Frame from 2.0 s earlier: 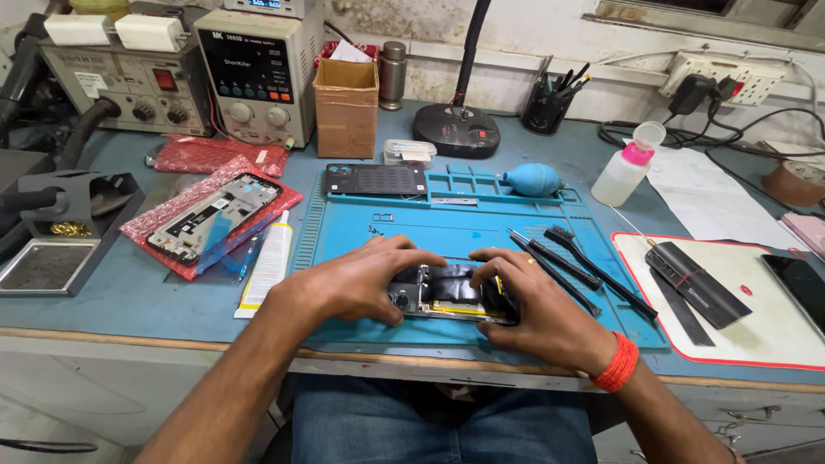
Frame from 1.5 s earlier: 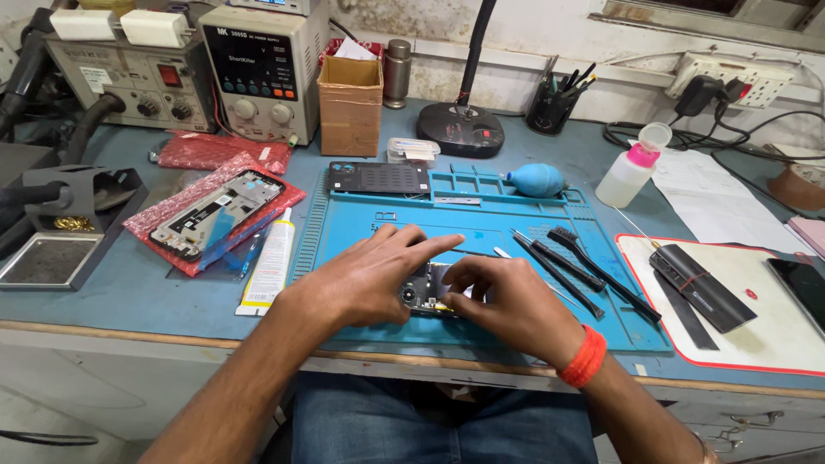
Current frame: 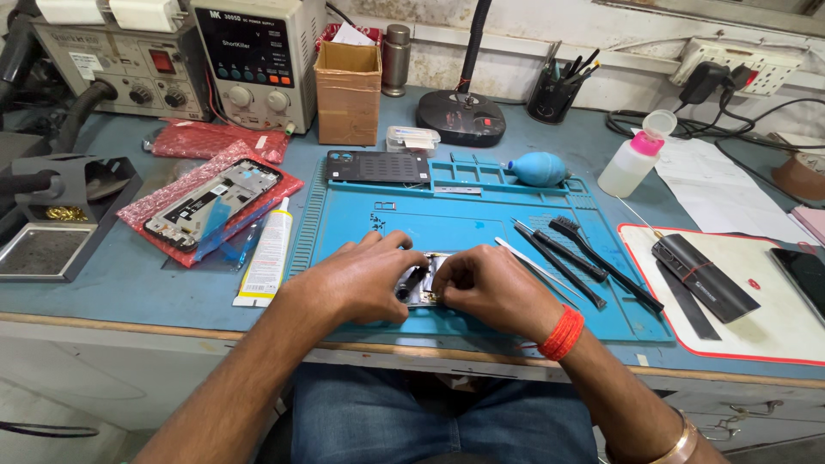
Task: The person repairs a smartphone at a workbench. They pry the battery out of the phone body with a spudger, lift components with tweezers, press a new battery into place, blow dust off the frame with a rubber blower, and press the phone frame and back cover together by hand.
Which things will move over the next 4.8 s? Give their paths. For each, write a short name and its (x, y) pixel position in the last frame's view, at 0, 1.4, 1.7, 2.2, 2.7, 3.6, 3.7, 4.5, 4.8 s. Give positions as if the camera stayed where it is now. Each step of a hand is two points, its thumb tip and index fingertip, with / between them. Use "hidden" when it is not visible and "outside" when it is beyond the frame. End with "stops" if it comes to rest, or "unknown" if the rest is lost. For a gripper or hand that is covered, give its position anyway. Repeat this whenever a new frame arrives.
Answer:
left hand: (395, 317)/(423, 266) (420, 291)/(418, 269) (421, 294)/(417, 270) (419, 292)/(420, 264) (424, 294)/(425, 262) (433, 296)/(431, 255) (432, 298)/(431, 256) (425, 293)/(434, 252) (418, 314)/(433, 238)
right hand: (447, 295)/(440, 290) (447, 293)/(439, 286) (447, 292)/(441, 285) (447, 295)/(439, 288) (444, 293)/(440, 287) (443, 291)/(438, 287) (443, 291)/(436, 286) (463, 269)/(461, 251) (500, 314)/(488, 217)

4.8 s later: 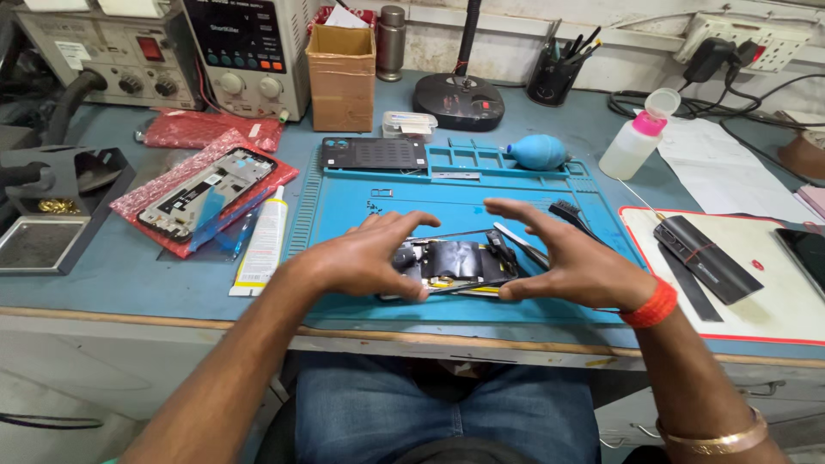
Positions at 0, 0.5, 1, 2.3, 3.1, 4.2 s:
left hand: (418, 301)/(432, 225) (395, 309)/(430, 228) (388, 297)/(427, 237) (379, 296)/(413, 232) (384, 297)/(401, 255) (414, 296)/(430, 287)
right hand: (500, 300)/(487, 203) (498, 303)/(474, 216) (497, 303)/(480, 222) (501, 302)/(490, 234) (501, 310)/(486, 236) (496, 307)/(486, 243)

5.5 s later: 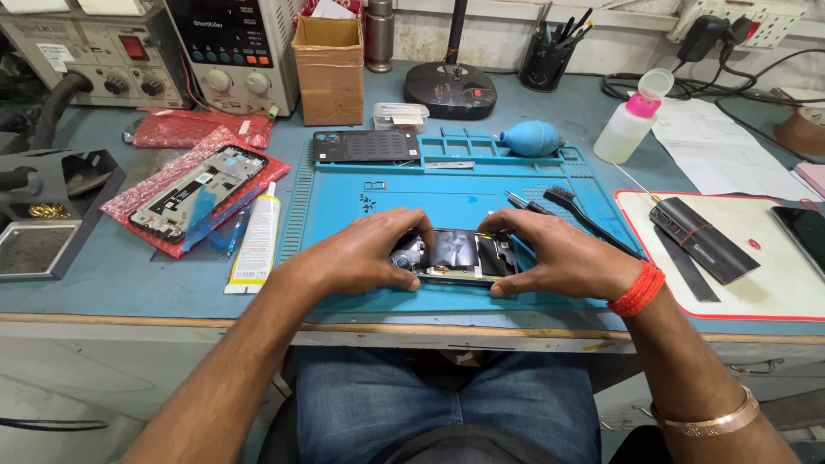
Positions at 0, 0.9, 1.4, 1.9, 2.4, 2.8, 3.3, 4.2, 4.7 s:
opened black smartphone: (452, 255) (453, 255) (453, 248) (459, 240) (460, 239) (458, 233) (457, 232) (448, 230) (451, 226)
left hand: (416, 292)/(425, 247) (411, 283)/(423, 240) (422, 257)/(433, 231) (428, 244)/(432, 219) (432, 239)/(433, 219) (431, 226)/(430, 211) (432, 217)/(430, 207) (431, 222)/(433, 210) (422, 228)/(420, 189)
right hand: (491, 296)/(480, 229) (503, 291)/(487, 228) (508, 272)/(506, 249) (520, 277)/(538, 261) (521, 271)/(522, 244) (515, 243)/(509, 224) (513, 238)/(507, 217) (469, 229)/(456, 211) (470, 233)/(461, 211)

